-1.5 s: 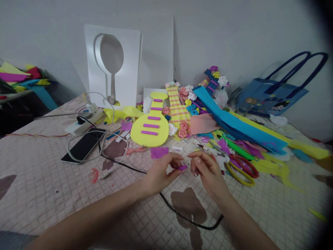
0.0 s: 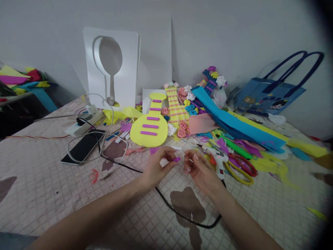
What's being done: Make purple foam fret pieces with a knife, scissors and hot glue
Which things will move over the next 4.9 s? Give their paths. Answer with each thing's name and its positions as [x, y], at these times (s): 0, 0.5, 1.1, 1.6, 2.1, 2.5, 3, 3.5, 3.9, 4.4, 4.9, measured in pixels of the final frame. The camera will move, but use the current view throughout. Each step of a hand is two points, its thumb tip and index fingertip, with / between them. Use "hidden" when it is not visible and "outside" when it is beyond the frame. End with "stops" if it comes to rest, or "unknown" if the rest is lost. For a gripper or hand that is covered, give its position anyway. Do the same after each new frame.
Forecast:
small purple wrapped fret piece: [177, 159] [175, 156] [177, 158] [177, 158] [176, 160] [174, 154] [173, 156] [173, 157] [172, 155] [174, 160] [175, 163]
right hand: [194, 155]/[188, 156] [194, 153]/[195, 164] [181, 154]/[178, 154] [185, 154]/[180, 155] [180, 160]/[178, 158] [189, 151]/[187, 153] [190, 150]/[191, 162] [181, 156]/[184, 165] [183, 154]/[185, 164] [177, 157]/[177, 161] [177, 159]/[176, 162]

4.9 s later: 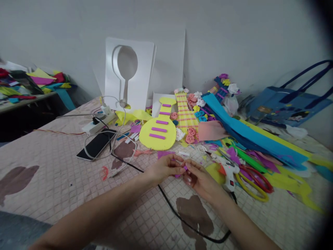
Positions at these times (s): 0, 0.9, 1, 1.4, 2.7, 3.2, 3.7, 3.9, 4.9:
small purple wrapped fret piece: [185, 168] [182, 165] [182, 164] [172, 160] [156, 147] [162, 155] [160, 152] stops
purple paper rectangle: [162, 155] [162, 155] [162, 155] hidden [161, 158] [178, 163] [175, 177] stops
left hand: [187, 171]/[183, 163] [186, 167]/[182, 162] [187, 171]/[182, 164] [172, 163]/[174, 162] [155, 148]/[155, 147] [160, 155]/[162, 152] [188, 171]/[184, 170] [185, 167]/[182, 174] [179, 165]/[180, 168]
right hand: [186, 164]/[185, 167] [186, 164]/[183, 165] [187, 163]/[186, 164] [192, 160]/[193, 163] [174, 160]/[166, 157] [190, 167]/[185, 164] [186, 164]/[188, 171] [184, 166]/[187, 174] [183, 166]/[183, 179]

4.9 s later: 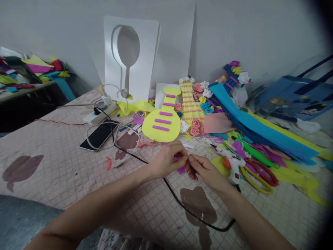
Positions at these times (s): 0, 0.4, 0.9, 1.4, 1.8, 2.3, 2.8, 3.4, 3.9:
left hand: [184, 157]/[186, 160] [191, 157]/[190, 155] [198, 168]/[192, 173] [193, 162]/[195, 163] [191, 163]/[194, 166] [193, 164]/[194, 168] [193, 163]/[193, 167] [194, 162]/[194, 166] [190, 160]/[193, 161]
right hand: [188, 158]/[188, 171] [192, 153]/[189, 169] [191, 172]/[188, 193] [190, 161]/[193, 185] [190, 165]/[196, 187] [189, 166]/[196, 188] [190, 166]/[197, 187] [190, 165]/[198, 187] [190, 159]/[195, 179]

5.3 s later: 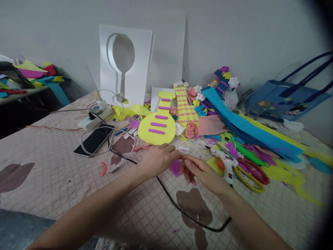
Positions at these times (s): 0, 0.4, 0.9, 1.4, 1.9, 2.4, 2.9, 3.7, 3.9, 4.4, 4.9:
purple paper rectangle: [176, 167] [176, 167] [183, 151] [180, 160] [179, 173] stops
left hand: [176, 157]/[173, 159] [164, 149]/[158, 148] [177, 157]/[175, 139] [172, 153]/[175, 149] [172, 152]/[174, 150] [176, 154]/[177, 153] [174, 158]/[174, 160] [175, 159]/[174, 160] [175, 157]/[174, 158] [173, 149]/[166, 155] [173, 152]/[172, 152]
right hand: [185, 160]/[176, 160] [192, 154]/[198, 163] [190, 159]/[182, 150] [194, 151]/[192, 150] [192, 153]/[184, 151] [189, 155]/[181, 153] [184, 158]/[176, 156] [185, 157]/[179, 161] [184, 158]/[180, 165] [194, 151]/[197, 163] [189, 154]/[188, 154]

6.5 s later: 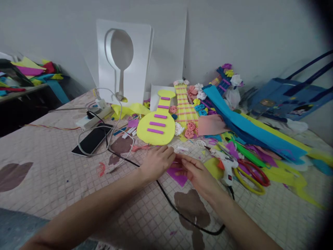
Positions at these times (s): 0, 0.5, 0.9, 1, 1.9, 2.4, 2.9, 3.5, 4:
purple paper rectangle: [178, 176] [178, 176] [178, 176] [178, 176] [178, 176] [178, 176] [174, 171] [178, 170] [179, 169]
small white foam strip: [183, 149] [183, 149] [183, 149] [183, 149] [185, 156] [176, 170] stops
left hand: [172, 159]/[170, 160] [164, 147]/[165, 150] [164, 147]/[164, 147] [164, 147]/[163, 150] [170, 164]/[173, 160] [164, 163]/[167, 156] [165, 173]/[172, 169] [171, 174]/[174, 170] [174, 165]/[175, 163]
right hand: [182, 160]/[176, 155] [185, 157]/[178, 157] [193, 152]/[196, 163] [193, 151]/[197, 164] [193, 162]/[187, 153] [184, 173]/[177, 173] [183, 177]/[180, 171] [196, 180]/[192, 179] [227, 173]/[235, 180]

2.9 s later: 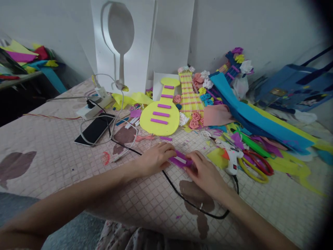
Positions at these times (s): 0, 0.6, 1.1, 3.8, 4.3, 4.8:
white hot glue gun: [231, 154] [231, 154] [233, 155] hidden [262, 159] [272, 160]
left hand: [170, 162]/[177, 158] [176, 163]/[179, 160] [179, 155]/[179, 153] [184, 143]/[184, 145] [205, 146]/[205, 147] [210, 140]/[210, 142]
right hand: [187, 166]/[185, 161] [201, 169]/[197, 168] [231, 163]/[239, 170] unknown

